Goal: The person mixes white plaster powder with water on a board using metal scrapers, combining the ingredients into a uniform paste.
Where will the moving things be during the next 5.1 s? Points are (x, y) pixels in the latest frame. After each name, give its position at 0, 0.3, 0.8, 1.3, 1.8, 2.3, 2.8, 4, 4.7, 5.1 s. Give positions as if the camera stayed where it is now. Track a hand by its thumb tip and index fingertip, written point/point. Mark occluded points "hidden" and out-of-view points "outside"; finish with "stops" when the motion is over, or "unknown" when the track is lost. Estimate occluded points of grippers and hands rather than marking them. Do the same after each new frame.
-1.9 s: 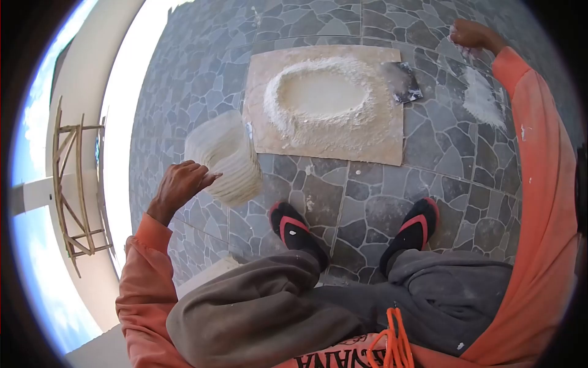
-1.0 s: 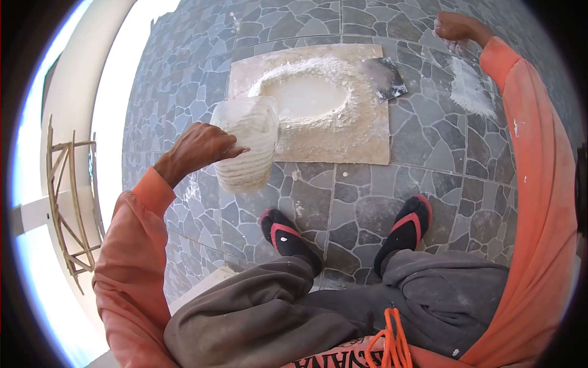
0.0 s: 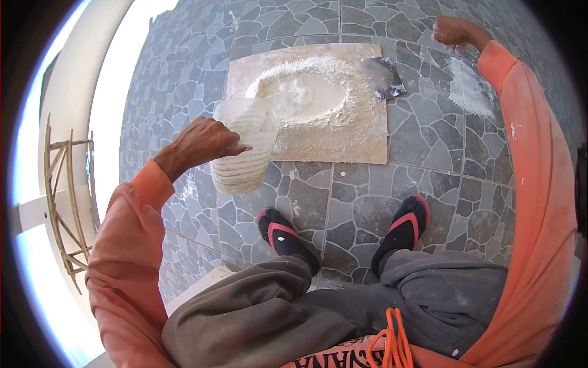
ribbed clear plastic water container: (244, 144) (244, 143) (209, 144) (172, 191) (178, 223) (185, 229) (180, 218) hidden hidden hidden
dark plaster-stained metal scraper: (384, 78) (384, 78) (384, 78) (379, 77) (380, 77) (370, 67) (387, 91) (364, 82) (361, 83) (386, 134)
left hand: (244, 151)/(223, 148) (242, 153)/(221, 151) (199, 164)/(183, 173) (158, 202)/(154, 211) (165, 233)/(164, 241) (184, 249)/(180, 254) (181, 158)/(174, 169) (256, 188)/(245, 191) (258, 190)/(248, 193) (256, 192)/(249, 195)
right hand: (430, 31)/(439, 40) (433, 44)/(438, 49) (391, 74)/(408, 79) (381, 81)/(405, 84) (379, 82)/(396, 79) (374, 67)/(377, 67) (391, 91)/(394, 91) (362, 83)/(365, 80) (364, 82)/(367, 82) (393, 134)/(395, 131)

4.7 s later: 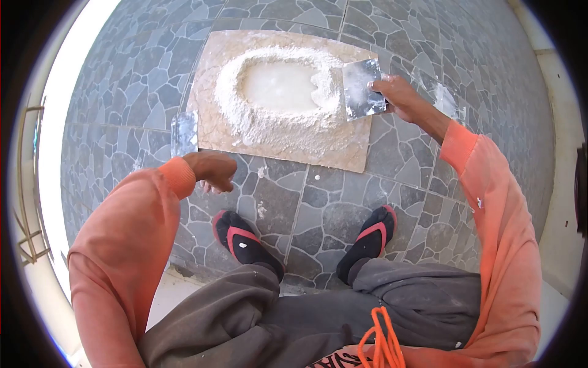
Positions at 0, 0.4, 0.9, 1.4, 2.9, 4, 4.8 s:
dark plaster-stained metal scraper: (364, 89) (372, 144) (353, 139) (355, 122) (374, 153) (326, 151) (317, 130)
left hand: (227, 188)/(214, 191) (224, 190)/(215, 193) (230, 197)/(217, 198) (227, 199)/(214, 200) (224, 200)/(214, 202) (229, 208)/(215, 205) (227, 208)/(213, 206)
right hand: (370, 90)/(369, 90) (381, 146)/(380, 143) (360, 139)/(357, 133) (360, 119)/(359, 117) (385, 153)/(382, 149) (331, 153)/(329, 146) (321, 128)/(315, 122)

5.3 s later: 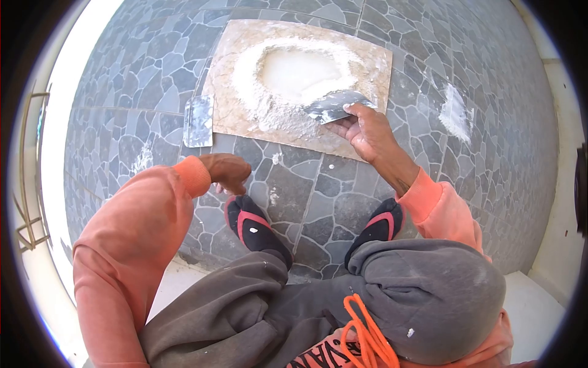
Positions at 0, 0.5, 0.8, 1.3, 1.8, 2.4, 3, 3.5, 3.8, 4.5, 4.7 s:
dark plaster-stained metal scraper: (337, 106) (332, 155) (315, 143) (309, 131) (309, 119) (317, 102) (366, 138) (361, 125) (364, 113) (385, 73) (395, 92)
left hand: (240, 190)/(227, 188) (253, 196)/(236, 196) (250, 197)/(237, 198) (247, 198)/(233, 198) (249, 197)/(233, 199) (250, 197)/(234, 198) (252, 198)/(236, 199) (253, 198)/(237, 198) (251, 198)/(235, 199) (257, 198)/(242, 197) (272, 193)/(257, 193)
right hand: (347, 108)/(340, 102) (340, 160)/(338, 156) (320, 149)/(319, 145) (314, 134)/(312, 131) (313, 120)/(312, 115) (328, 102)/(323, 97) (377, 141)/(372, 138) (369, 123)/(366, 119) (371, 110)/(368, 107) (390, 66)/(387, 68) (403, 87)/(400, 87)

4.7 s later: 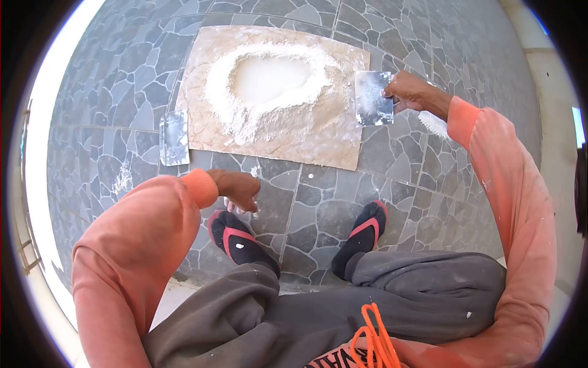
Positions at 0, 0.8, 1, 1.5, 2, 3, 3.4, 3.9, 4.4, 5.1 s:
dark plaster-stained metal scraper: (374, 98) (357, 102) (357, 100) (355, 84) (333, 73) (343, 61) (333, 52) (314, 44) (296, 43) (336, 43)
left hand: (253, 209)/(239, 210) (260, 208)/(243, 207) (259, 204)/(243, 204) (262, 199)/(247, 200) (261, 198)/(245, 199) (254, 198)/(237, 199) (247, 202)/(232, 205) (243, 214)/(227, 217) (243, 207)/(229, 210) (236, 214)/(218, 214)
right hand: (382, 93)/(379, 92) (360, 95)/(358, 92) (361, 93)/(359, 91) (359, 75)/(354, 72) (342, 64)/(344, 65) (347, 52)/(349, 54) (334, 44)/(332, 40) (313, 38)/(313, 28) (302, 40)/(300, 27) (342, 32)/(340, 33)

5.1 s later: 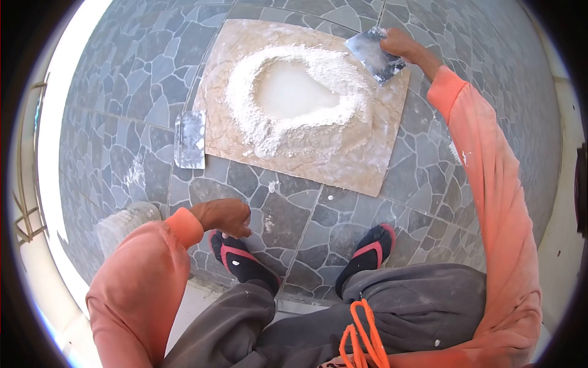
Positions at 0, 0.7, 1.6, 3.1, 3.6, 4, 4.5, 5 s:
dark plaster-stained metal scraper: (375, 54) (326, 41) (293, 44) (278, 39) (270, 43) (244, 53) (273, 62) (192, 128)
left hand: (249, 233)/(230, 230) (248, 242)/(231, 238) (250, 240)/(233, 235) (244, 244)/(227, 240) (212, 162)/(198, 175) (232, 66)/(217, 22) (263, 60)/(258, 43) (189, 133)/(184, 120)
right hand: (384, 44)/(380, 44) (329, 33)/(319, 17) (299, 32)/(290, 17) (277, 30)/(265, 22) (271, 34)/(245, 26) (266, 46)/(233, 38) (300, 28)/(287, 5) (419, 94)/(420, 90)

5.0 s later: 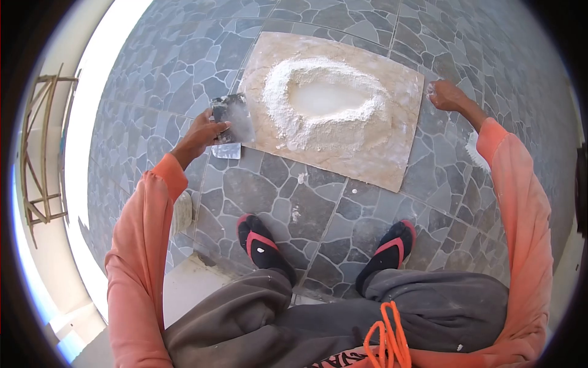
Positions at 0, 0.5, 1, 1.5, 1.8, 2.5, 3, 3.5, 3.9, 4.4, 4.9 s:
dark plaster-stained metal scraper: (232, 119) (251, 119) (265, 123) (271, 122) (280, 126) (292, 119) (265, 105) (298, 74) (287, 80) (285, 82) (249, 84)
left hand: (231, 122)/(226, 112) (246, 124)/(242, 115) (263, 126)/(257, 120) (272, 126)/(258, 118) (283, 129)/(269, 121) (302, 119)/(302, 120) (272, 107)/(271, 101) (297, 97)/(288, 76) (294, 87)/(283, 69) (290, 80)/(289, 78) (244, 88)/(238, 81)
right hand: (431, 95)/(433, 92) (436, 101)/(440, 100) (433, 98)/(436, 96) (435, 98)/(439, 96) (438, 99)/(440, 97) (435, 99)/(439, 97) (435, 99)/(439, 97) (435, 96)/(438, 95) (378, 95)/(362, 81) (348, 117)/(324, 98) (370, 79)/(375, 78)

